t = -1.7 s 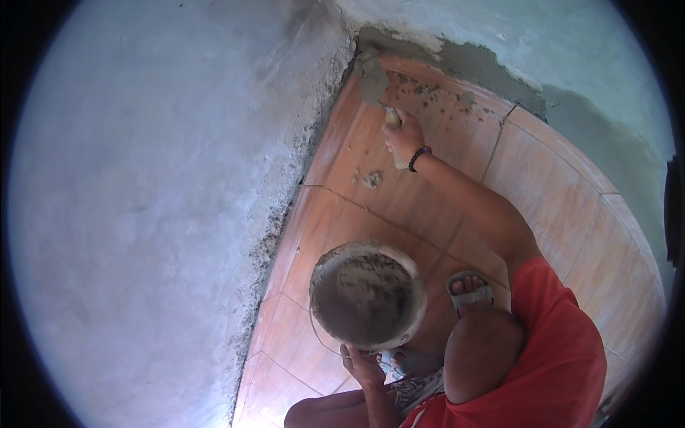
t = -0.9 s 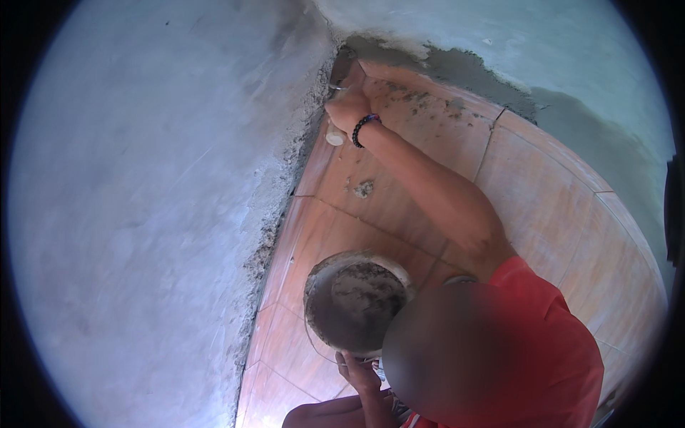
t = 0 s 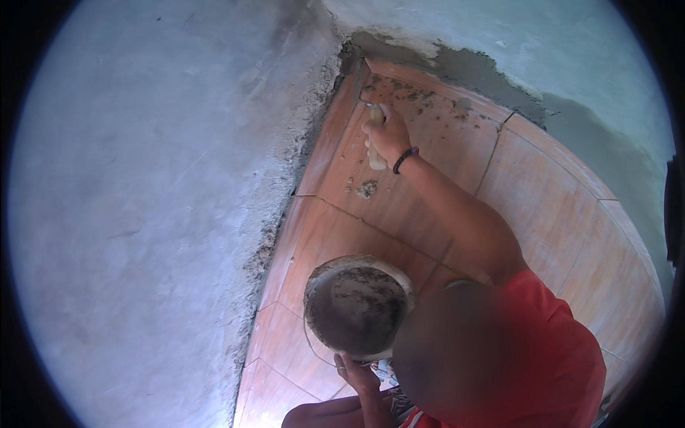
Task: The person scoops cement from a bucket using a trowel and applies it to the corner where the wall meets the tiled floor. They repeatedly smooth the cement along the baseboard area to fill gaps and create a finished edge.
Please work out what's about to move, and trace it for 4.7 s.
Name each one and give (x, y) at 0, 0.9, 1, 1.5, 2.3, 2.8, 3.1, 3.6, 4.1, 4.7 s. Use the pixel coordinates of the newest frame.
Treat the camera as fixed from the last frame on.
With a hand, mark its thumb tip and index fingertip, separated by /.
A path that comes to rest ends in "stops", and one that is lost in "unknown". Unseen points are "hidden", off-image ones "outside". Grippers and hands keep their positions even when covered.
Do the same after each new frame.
wooden-handled trowel: (365, 104) (378, 129) (385, 130) (344, 106) (327, 120) (399, 120) (385, 116) (378, 126) (329, 94) (359, 116)
right hand: (363, 126)/(369, 109) (385, 159)/(383, 137) (389, 156)/(388, 136) (337, 122)/(341, 118) (325, 147)/(333, 119) (403, 131)/(404, 135) (385, 127)/(387, 131) (383, 138)/(374, 135) (321, 102)/(327, 101) (357, 137)/(361, 125)

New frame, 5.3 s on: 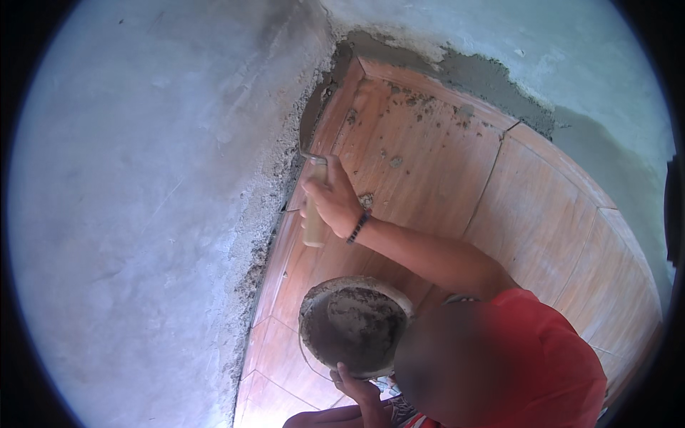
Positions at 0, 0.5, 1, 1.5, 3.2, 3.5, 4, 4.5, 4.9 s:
wooden-handled trowel: (308, 156) (346, 94) (320, 143) (429, 300) (381, 158) (349, 144) (307, 128) (327, 146) (309, 116)
cement bucket with wire handle: (355, 326) (356, 326) (359, 324) (367, 316) (367, 317) (363, 320) stops
left hand: (339, 366)/(339, 359) (339, 366)/(338, 359) (342, 364)/(341, 358) (363, 360)/(348, 350) (340, 376)/(351, 355) stops
right hand: (303, 181)/(311, 159) (348, 106)/(352, 104) (328, 175)/(329, 153) (452, 280)/(436, 261) (386, 179)/(382, 171) (349, 159)/(351, 157) (293, 144)/(299, 143) (322, 169)/(330, 155) (300, 132)/(311, 123)

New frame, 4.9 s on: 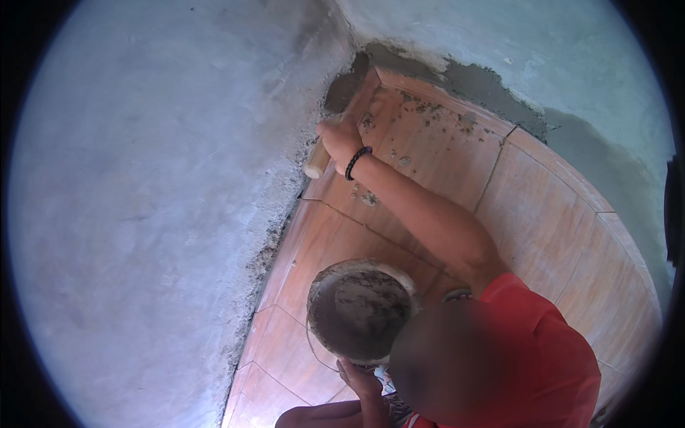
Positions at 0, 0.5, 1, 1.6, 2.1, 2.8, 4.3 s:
wooden-handled trowel: (330, 114) (377, 240) (416, 284) (416, 302) (408, 281) (356, 163) (318, 128)
left hand: (337, 360)/(347, 347) (351, 356)/(351, 348) (366, 350)/(352, 340) (361, 351)/(351, 338) (347, 363)/(360, 346) stops
right hand: (320, 127)/(330, 121) (395, 259)/(388, 235) (425, 265)/(422, 255) (421, 286)/(425, 275) (423, 282)/(425, 281) (359, 177)/(360, 174) (309, 139)/(316, 136)

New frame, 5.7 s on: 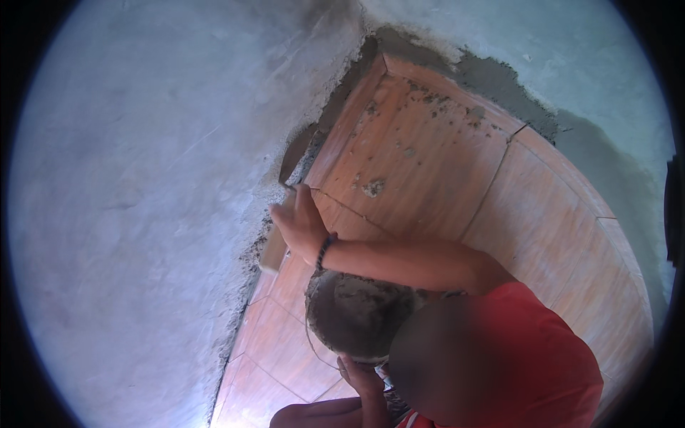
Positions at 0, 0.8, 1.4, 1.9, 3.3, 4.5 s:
wooden-handled trowel: (286, 185) (347, 90) (363, 233) (430, 275) (428, 265) (355, 109)
cement bucket with wire handle: (362, 311) (363, 307) (368, 305) (374, 302) (372, 297) (379, 299)
left hand: (351, 353)/(347, 344) (349, 354)/(349, 347) (358, 353)/(354, 347) (372, 344)/(352, 334) (352, 349)/(352, 339) (358, 350)/(359, 342)
right hand: (274, 206)/(289, 190) (339, 101)/(346, 93) (387, 254)/(384, 228) (453, 246)/(449, 239) (445, 269)/(433, 253) (382, 109)/(380, 98)

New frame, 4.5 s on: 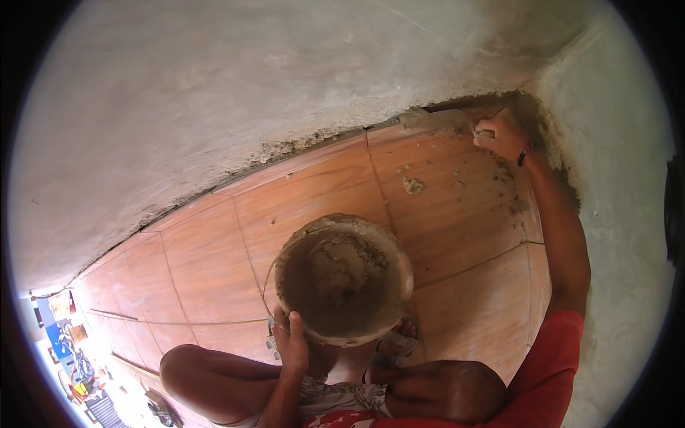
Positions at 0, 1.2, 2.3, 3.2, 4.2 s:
wooden-handled trowel: (458, 122) (452, 123) (465, 109) (410, 258) (373, 292)
left hand: (294, 313)/(294, 305) (296, 314)/(295, 307) (283, 310)/(290, 306) (308, 319)/(298, 301) (326, 327)/(312, 306)
right hand: (478, 142)/(481, 134) (468, 143)/(471, 132) (481, 131)/(487, 125) (470, 264)/(464, 248) (406, 278)/(396, 265)

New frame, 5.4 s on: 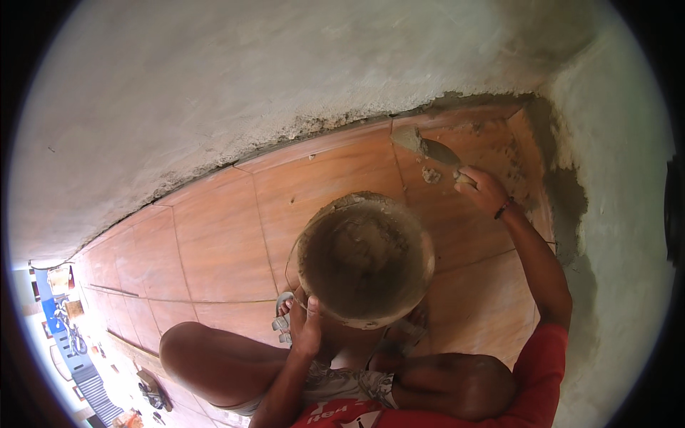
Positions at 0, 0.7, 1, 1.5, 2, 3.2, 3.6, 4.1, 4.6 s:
wooden-handled trowel: (452, 163) (449, 121) (469, 101) (464, 140) (454, 102) (503, 96) (493, 115) (490, 103) (535, 91)
left hand: (313, 297)/(312, 280) (312, 297)/(311, 288) (313, 297)/(314, 288) (317, 297)/(316, 285) (318, 296)/(317, 284) (304, 294)/(309, 290) stops
right hand: (459, 188)/(461, 176) (465, 143)/(468, 132) (493, 122)/(494, 110) (482, 160)/(486, 148) (474, 124)/(479, 113) (522, 122)/(526, 117) (511, 142)/(517, 135) (509, 126)/(514, 122) (565, 115)/(570, 117)

